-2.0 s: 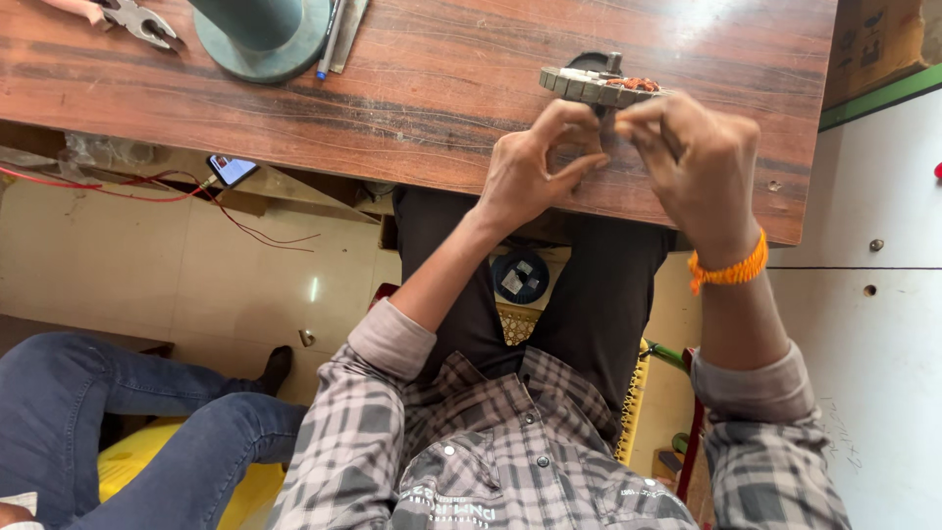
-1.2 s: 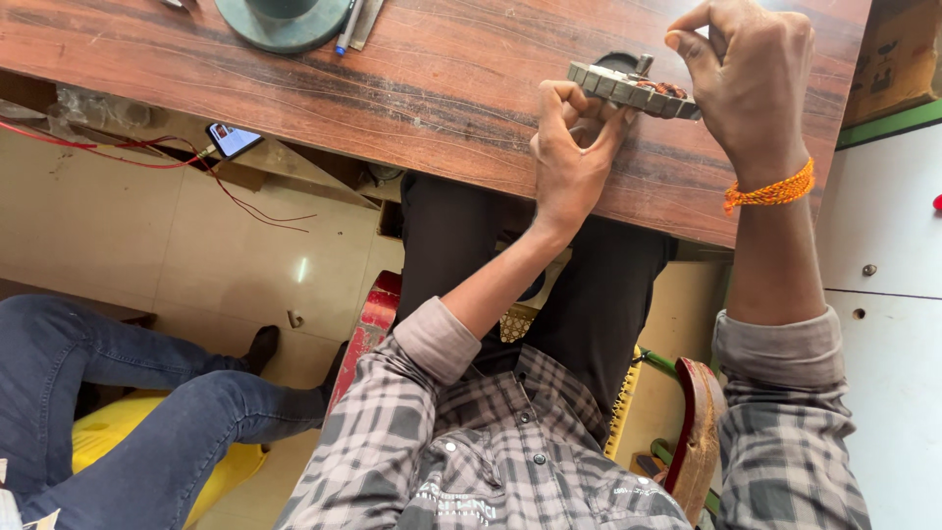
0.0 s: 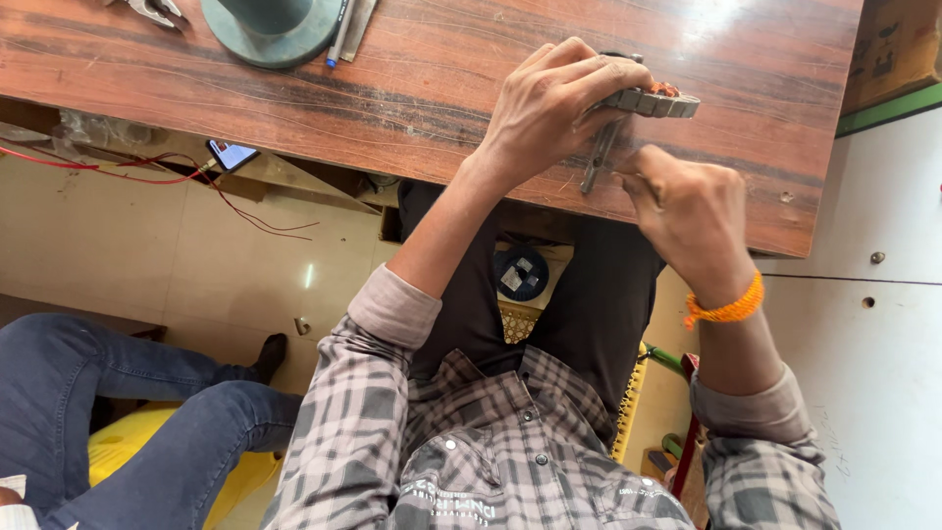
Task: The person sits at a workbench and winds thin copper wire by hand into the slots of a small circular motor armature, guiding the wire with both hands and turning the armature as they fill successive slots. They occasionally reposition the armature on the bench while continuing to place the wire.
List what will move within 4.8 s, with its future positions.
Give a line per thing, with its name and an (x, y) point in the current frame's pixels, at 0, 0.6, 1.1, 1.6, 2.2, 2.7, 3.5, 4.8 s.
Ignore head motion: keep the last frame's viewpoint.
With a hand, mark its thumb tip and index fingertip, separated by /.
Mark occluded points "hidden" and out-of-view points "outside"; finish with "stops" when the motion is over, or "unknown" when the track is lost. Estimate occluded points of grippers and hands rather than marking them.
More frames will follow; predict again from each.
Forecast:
circular motor armature with copper coils: (630, 99) (625, 92) (616, 86) (633, 83) (629, 96) (634, 99) (615, 93) (631, 102)
thin copper wire strand: hidden hidden (625, 81) (675, 50) (701, 96) (673, 107) (631, 123) hidden
left hand: (625, 117)/(647, 69) (596, 162)/(612, 145) (608, 134)/(598, 127) (629, 105)/(613, 107) (629, 117)/(642, 73) (612, 120)/(641, 66) (603, 144)/(600, 130) (624, 113)/(632, 69)
right hand: (621, 176)/(625, 172) (651, 193)/(655, 184) (640, 70)/(646, 74) (690, 40)/(699, 39) (718, 90)/(727, 95) (602, 159)/(610, 158) (644, 114)/(658, 109) (713, 41)/(723, 39)

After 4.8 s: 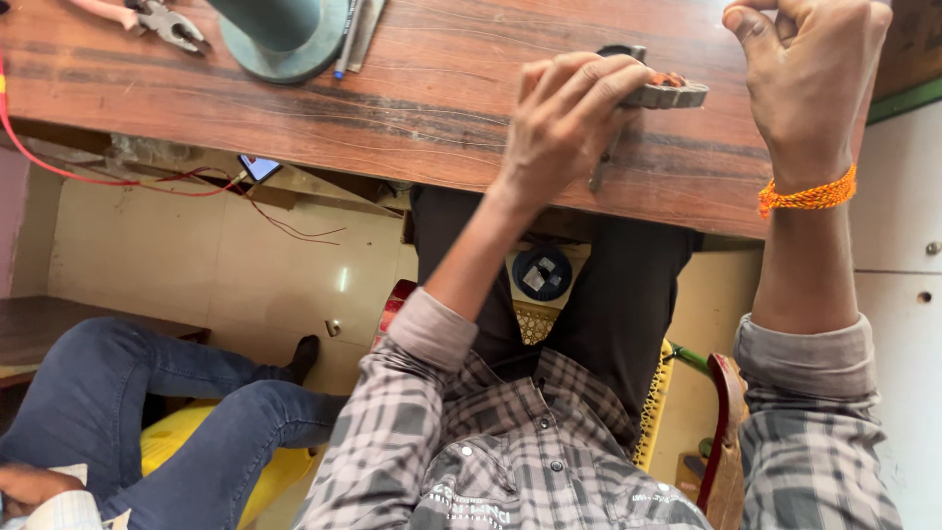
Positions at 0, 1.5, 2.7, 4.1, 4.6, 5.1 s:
circular motor armature with copper coils: (642, 93) (626, 78) (644, 91) (626, 80) (628, 78) (635, 82)
thin copper wire strand: hidden (642, 114) hidden hidden (643, 38) hidden
left hand: (639, 105)/(643, 59) (626, 152)/(624, 139) (632, 116)/(644, 48) (616, 140)/(617, 126) (610, 114)/(613, 97) (622, 104)/(604, 91)
right hand: (733, 23)/(744, 20) (649, 113)/(669, 107) (766, 24)/(770, 30) (663, 103)/(686, 100) (656, 26)/(662, 24) (735, 22)/(751, 21)

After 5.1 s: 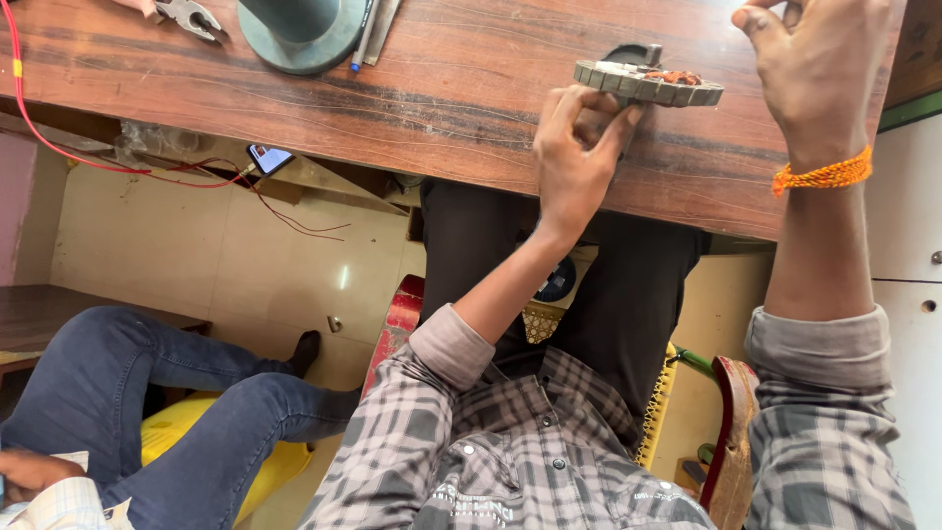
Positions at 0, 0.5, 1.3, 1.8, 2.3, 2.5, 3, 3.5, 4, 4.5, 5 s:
thin copper wire strand: hidden hidden hidden hidden (650, 60) (670, 43) (683, 76) (699, 116) (683, 92) (669, 70) (655, 50)
left hand: (635, 106)/(616, 93) (649, 122)/(670, 70) (644, 135)/(676, 112) (635, 170)/(625, 155) (633, 142)/(627, 141) (636, 125)/(632, 123) (647, 126)/(649, 76) (648, 120)/(670, 67) (633, 127)/(671, 98) (630, 157)/(633, 141) (627, 124)/(628, 120)
right hand: (749, 28)/(764, 28) (797, 74)/(813, 81) (647, 203)/(646, 201) (684, 141)/(696, 136) (661, 44)/(674, 40) (682, 31)/(691, 28) (772, 50)/(779, 44) (728, 129)/(735, 123) (648, 174)/(647, 171) (690, 141)/(705, 134) (669, 34)/(669, 32)

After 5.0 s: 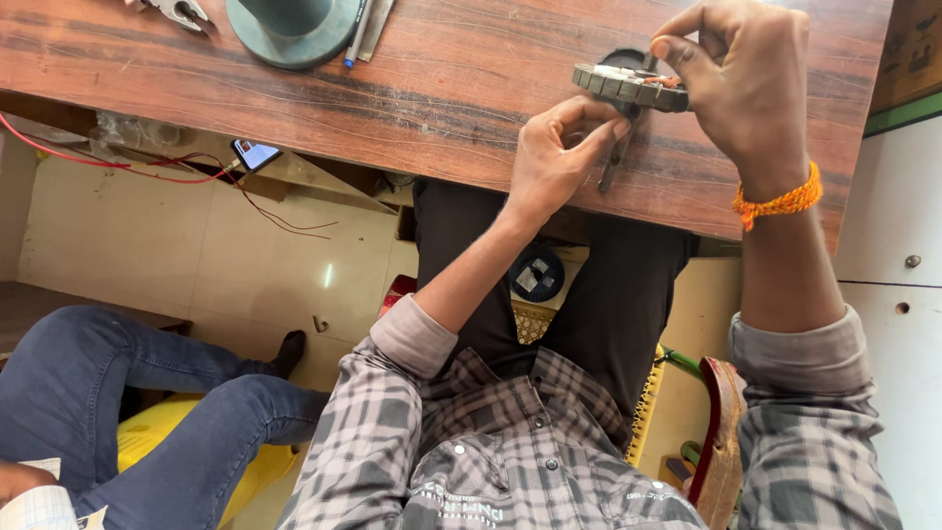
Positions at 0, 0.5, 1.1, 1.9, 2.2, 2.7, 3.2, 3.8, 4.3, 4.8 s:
circular motor armature with copper coils: (636, 88) (645, 91) (650, 99) (642, 90) (630, 87) (637, 85) (642, 89) (650, 94) stops
thin copper wire strand: (651, 54) (683, 75) (731, 106) hidden hidden (643, 63) (659, 46) (674, 82) (689, 118) hidden
left hand: (620, 127)/(621, 123) (635, 118)/(618, 119) (641, 123)/(660, 73) (615, 168)/(634, 152) (625, 146)/(625, 131) (629, 130)/(630, 133) (626, 108)/(629, 109) (637, 118)/(642, 59) (637, 117)/(655, 74) (639, 132)/(663, 103)
right hand: (664, 39)/(664, 36) (732, 29)/(735, 29) (768, 100)/(781, 97) (665, 198)/(654, 190) (666, 114)/(672, 113) (663, 47)/(662, 44) (669, 32)/(680, 33) (742, 22)/(760, 34) (710, 133)/(719, 124) (627, 192)/(637, 191)

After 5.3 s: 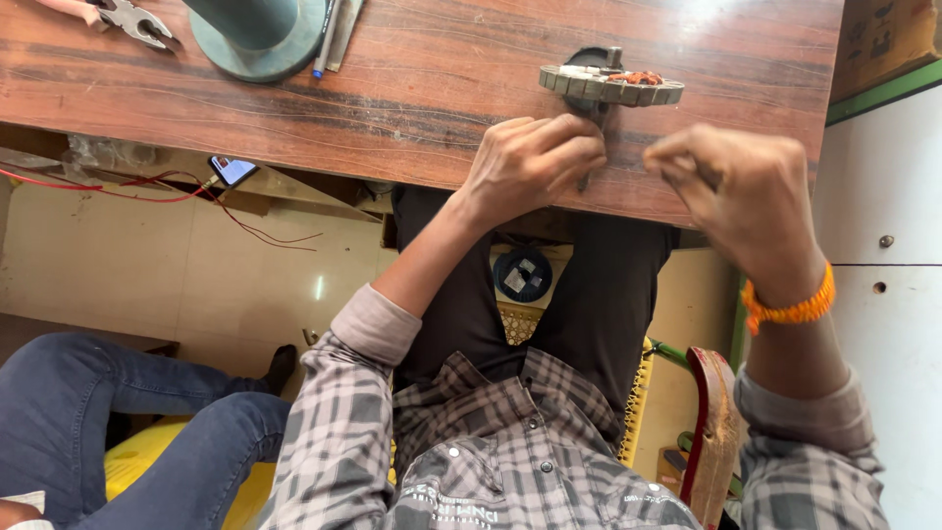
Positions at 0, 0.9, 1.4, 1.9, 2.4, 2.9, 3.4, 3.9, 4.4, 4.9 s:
thin copper wire strand: hidden (636, 39) (646, 77) (657, 125) (642, 105) (628, 87) (615, 69) (627, 85) (641, 102) (655, 120)
left hand: (595, 160)/(595, 147) (600, 112)/(596, 113) (622, 118)/(622, 79) (608, 114)/(628, 67) (598, 141)/(634, 115) (609, 167)/(598, 148) (599, 141)/(597, 143) (610, 121)/(605, 125) (624, 118)/(614, 85) (618, 114)/(626, 70)
right hand: (653, 156)/(656, 153) (645, 27)/(652, 26) (739, 35)/(748, 26) (685, 148)/(693, 139) (601, 211)/(605, 207) (668, 158)/(673, 154) (638, 58)/(632, 55) (656, 32)/(650, 37) (742, 51)/(757, 59) (682, 144)/(688, 133)

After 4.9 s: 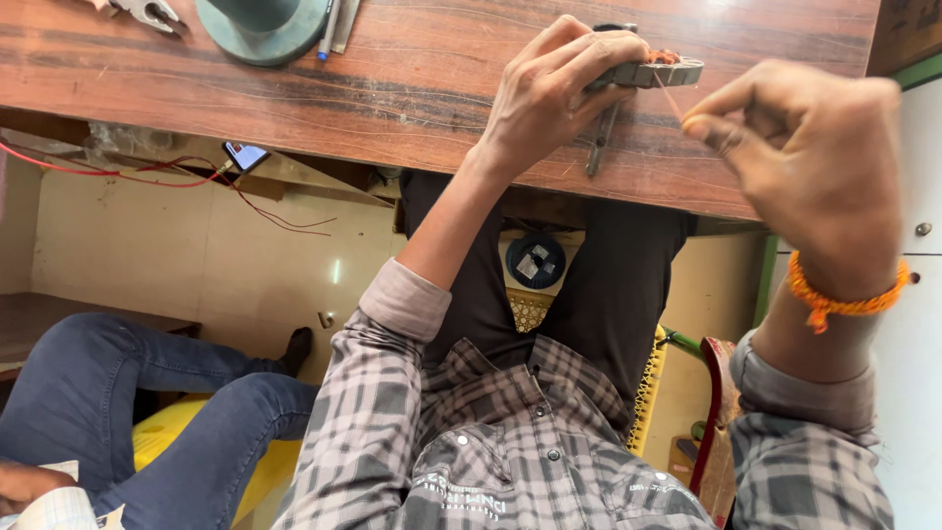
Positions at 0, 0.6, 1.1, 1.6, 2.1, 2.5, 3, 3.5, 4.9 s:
circular motor armature with copper coils: (637, 72) (628, 66) (615, 61) (618, 63) (626, 65) (627, 66) (642, 72) (639, 70) (623, 63)
thin copper wire strand: (670, 99) hidden hidden (629, 34) hidden hidden hidden hidden (638, 22)
left hand: (632, 94)/(641, 46) (601, 150)/(618, 132) (626, 143)/(610, 111) (602, 114)/(585, 109) (618, 104)/(585, 96) (624, 81)/(575, 77) (620, 86)/(648, 34) (626, 87)/(651, 26) (615, 113)/(614, 111)
right hand: (698, 124)/(705, 113) (640, 185)/(636, 178) (649, 100)/(660, 93) (644, 12)/(643, 16) (678, 2)/outside outside (817, 29)/(821, 36) (642, 181)/(642, 174) (654, 4)/(666, 5)

